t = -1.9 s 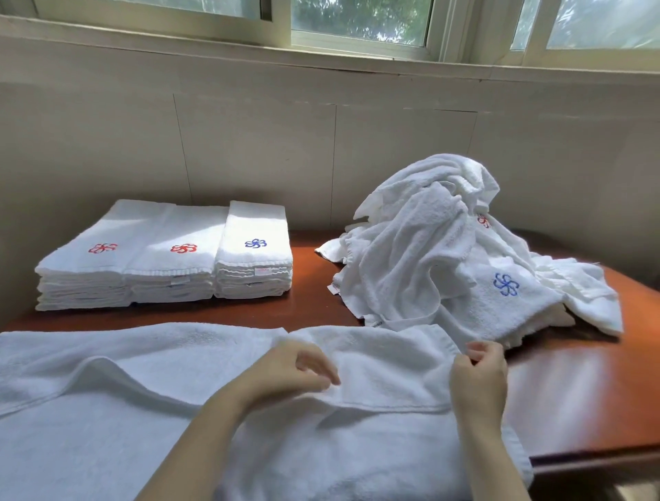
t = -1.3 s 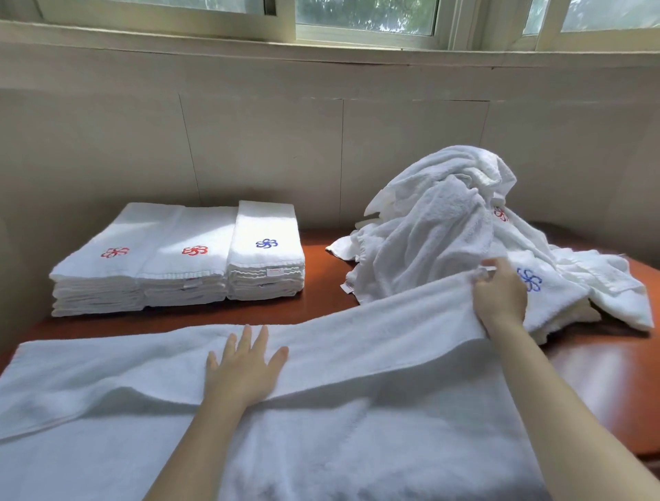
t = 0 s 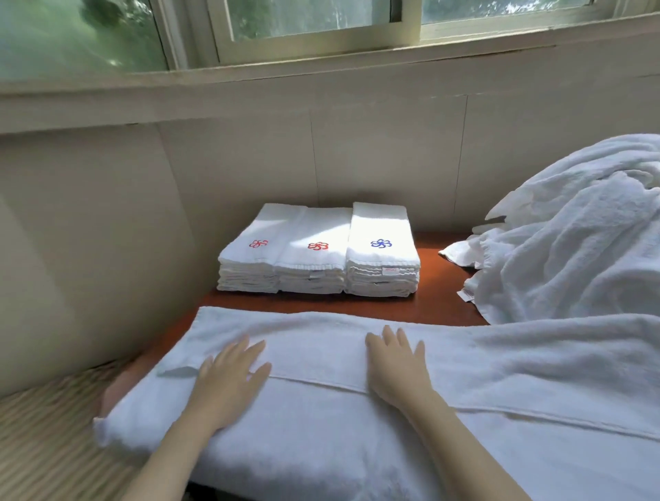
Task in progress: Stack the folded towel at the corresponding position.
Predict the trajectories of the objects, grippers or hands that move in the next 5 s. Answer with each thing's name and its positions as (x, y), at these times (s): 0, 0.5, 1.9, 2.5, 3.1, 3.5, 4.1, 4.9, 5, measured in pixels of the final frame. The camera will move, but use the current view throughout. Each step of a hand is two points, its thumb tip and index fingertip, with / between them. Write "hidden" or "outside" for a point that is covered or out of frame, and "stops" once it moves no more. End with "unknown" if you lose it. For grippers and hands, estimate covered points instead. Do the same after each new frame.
white towel with red flower logo: (412, 403) (397, 401) (387, 390) (387, 393) (376, 371) (370, 353) (386, 367) (409, 386) (408, 385)
left hand: (267, 360)/(266, 337) (240, 370)/(243, 371) (271, 406)/(279, 367) (161, 436)/(170, 425) (74, 403)/(117, 395) (169, 317)/(162, 339) (313, 329)/(325, 323) (414, 355)/(429, 341) (413, 356)/(432, 345)
right hand: (384, 355)/(375, 340) (326, 382)/(329, 386) (289, 407)/(292, 362) (306, 429)/(288, 411) (330, 372)/(315, 356) (334, 318)/(335, 322) (406, 347)/(403, 339) outside outside

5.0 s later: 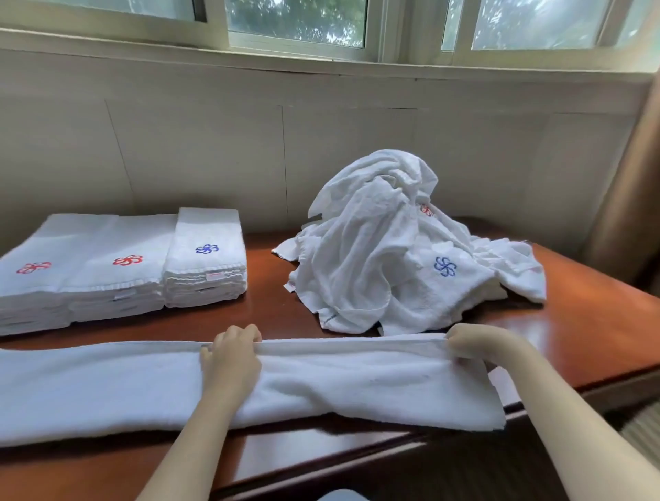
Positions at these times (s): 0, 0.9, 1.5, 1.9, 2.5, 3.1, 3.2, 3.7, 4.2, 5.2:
white towel with red flower logo: (232, 384) (234, 382) (238, 380) (239, 376) (243, 376) (242, 373) (246, 378) (233, 373) (277, 367) (348, 366)
left hand: (238, 355)/(257, 339) (295, 360)/(284, 329) (283, 359)/(280, 327) (279, 350)/(272, 322) (251, 342)/(250, 318) (120, 362)/(109, 346) (54, 388)/(40, 370) outside (224, 356)/(239, 342) (268, 350)/(226, 326)
right hand: (460, 350)/(450, 357) (340, 353)/(347, 349) (377, 339)/(373, 337) (387, 327)/(382, 329) (291, 366)/(308, 333) (226, 365)/(234, 340) (200, 364)/(209, 338) (196, 361)/(204, 337) (293, 296)/(263, 315) (450, 347)/(436, 346)

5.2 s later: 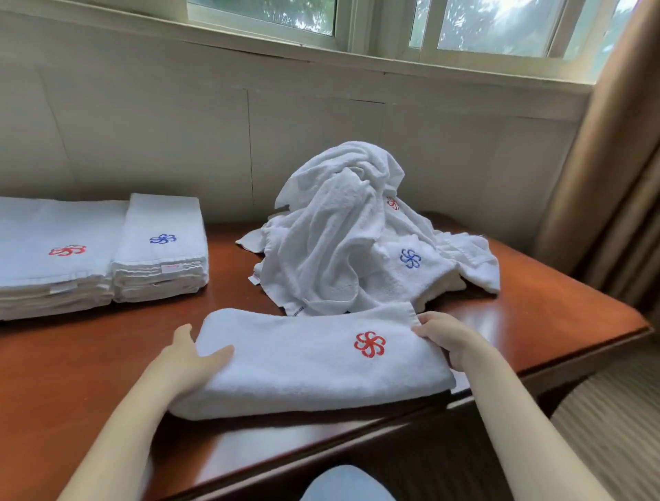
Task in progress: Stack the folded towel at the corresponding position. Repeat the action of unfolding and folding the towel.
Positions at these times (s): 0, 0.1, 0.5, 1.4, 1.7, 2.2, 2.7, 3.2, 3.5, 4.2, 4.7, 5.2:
white towel with red flower logo: (315, 359) (322, 360) (319, 361) (275, 360) (247, 365) (231, 366) (87, 300) (87, 235) (94, 238) (74, 233) (69, 230) (69, 230)
left hand: (231, 345)/(184, 322) (227, 343)/(183, 328) (227, 349)/(199, 351) (173, 323)/(125, 325) (133, 350)/(62, 364) (161, 352)/(154, 318) outside (27, 247)/(14, 254) (36, 254)/(15, 237) (62, 254)/(70, 236) (208, 278)/(216, 278) (336, 279)/(323, 258)
right hand: (414, 336)/(401, 336) (419, 334)/(408, 333) (415, 328)/(417, 305) (332, 336)/(338, 329) (268, 325)/(268, 308) (218, 324)/(216, 307) (88, 225)/(65, 205) (108, 206)/(123, 198) (121, 217)/(120, 205) (87, 259)/(89, 241) (272, 241)/(264, 225) (376, 243)/(379, 247)

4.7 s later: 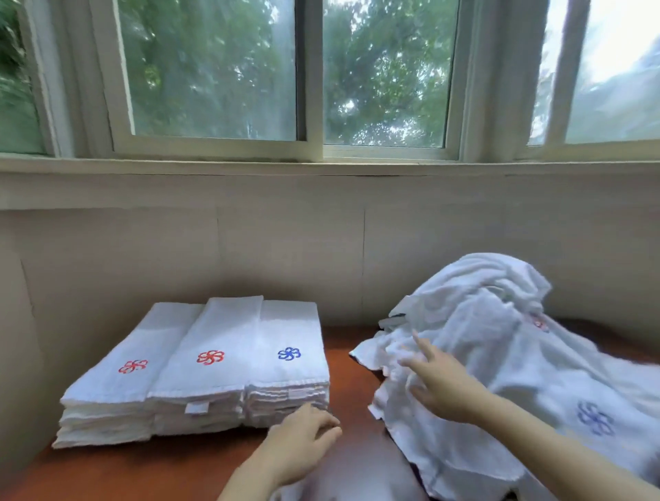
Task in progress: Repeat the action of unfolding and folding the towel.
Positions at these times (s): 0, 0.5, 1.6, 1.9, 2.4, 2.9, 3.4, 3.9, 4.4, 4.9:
white towel with red flower stitching: (464, 377) (448, 387) (366, 468) outside outside outside outside (371, 486) (450, 472) (435, 500)
crumpled white towel: (485, 277) (485, 277) (431, 339) (335, 415) (329, 421) (312, 428) (341, 426) (417, 294) (552, 323) (542, 330)
left hand: (341, 425)/(346, 420) (491, 442)/(466, 403) outside (337, 500)/(347, 494) (353, 472)/(339, 480) (291, 486)/(290, 480) outside/(325, 477) outside/(381, 483) (285, 496)/(276, 449) outside
right hand: (406, 379)/(394, 355) (539, 390)/(542, 394) outside outside outside (315, 392)/(321, 404) (303, 450)/(309, 396) (454, 259)/(453, 260) (569, 325)/(573, 321) (366, 477)/(368, 454)

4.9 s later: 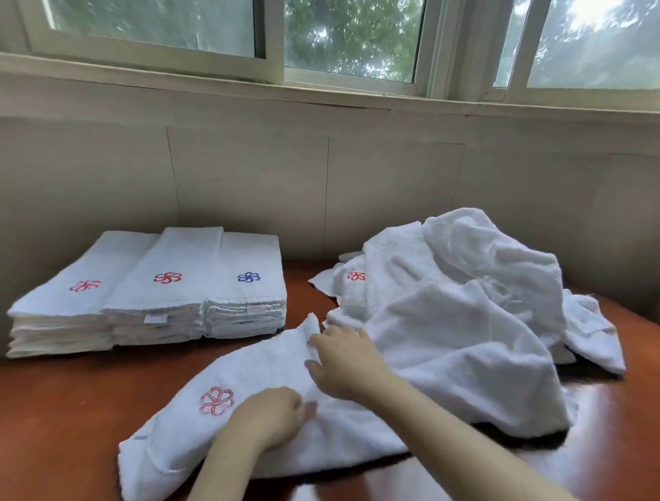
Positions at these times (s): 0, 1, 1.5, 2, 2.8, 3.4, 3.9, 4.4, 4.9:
white towel with red flower stitching: (371, 393) (245, 439) (240, 463) (180, 390) (163, 464) (173, 425) (204, 496) (197, 448) (188, 424)
left hand: (309, 399)/(298, 422) (13, 448)/outside (105, 409)/(107, 408) outside outside (4, 455)/(34, 449) (70, 469)/(81, 442) (96, 395)/(81, 373) (79, 373)/(79, 354)
right hand: (308, 364)/(313, 350) (285, 397)/(289, 397) (349, 378)/(344, 377) (369, 235)/(370, 227) (335, 469)/(339, 470) (334, 400)/(323, 398) (323, 401)/(329, 402) (275, 363)/(292, 345) (284, 347)/(277, 331)

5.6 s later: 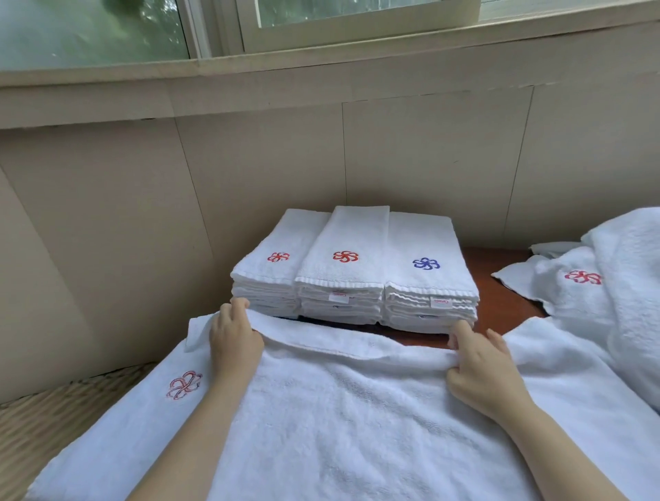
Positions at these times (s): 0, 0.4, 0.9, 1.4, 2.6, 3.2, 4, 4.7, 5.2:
white towel with red flower stitching: (361, 424) (357, 416) (324, 455) (316, 458) (388, 476) (429, 461) (480, 479) (419, 473) (391, 482)
left hand: (239, 332)/(245, 310) (236, 310)/(235, 300) (177, 392)/(182, 391) (139, 414)/(137, 395) (347, 381)/(348, 387) (616, 439)/(603, 420) (631, 398)/outside (517, 441)/(482, 388) (327, 398)/(300, 367)
right hand: (466, 372)/(452, 349) (479, 344)/(463, 341) (445, 426)/(443, 419) (424, 470)/(426, 443) (519, 415)/(511, 408) (652, 409)/(622, 408) outside (603, 445)/(627, 427) (558, 413)/(551, 376)

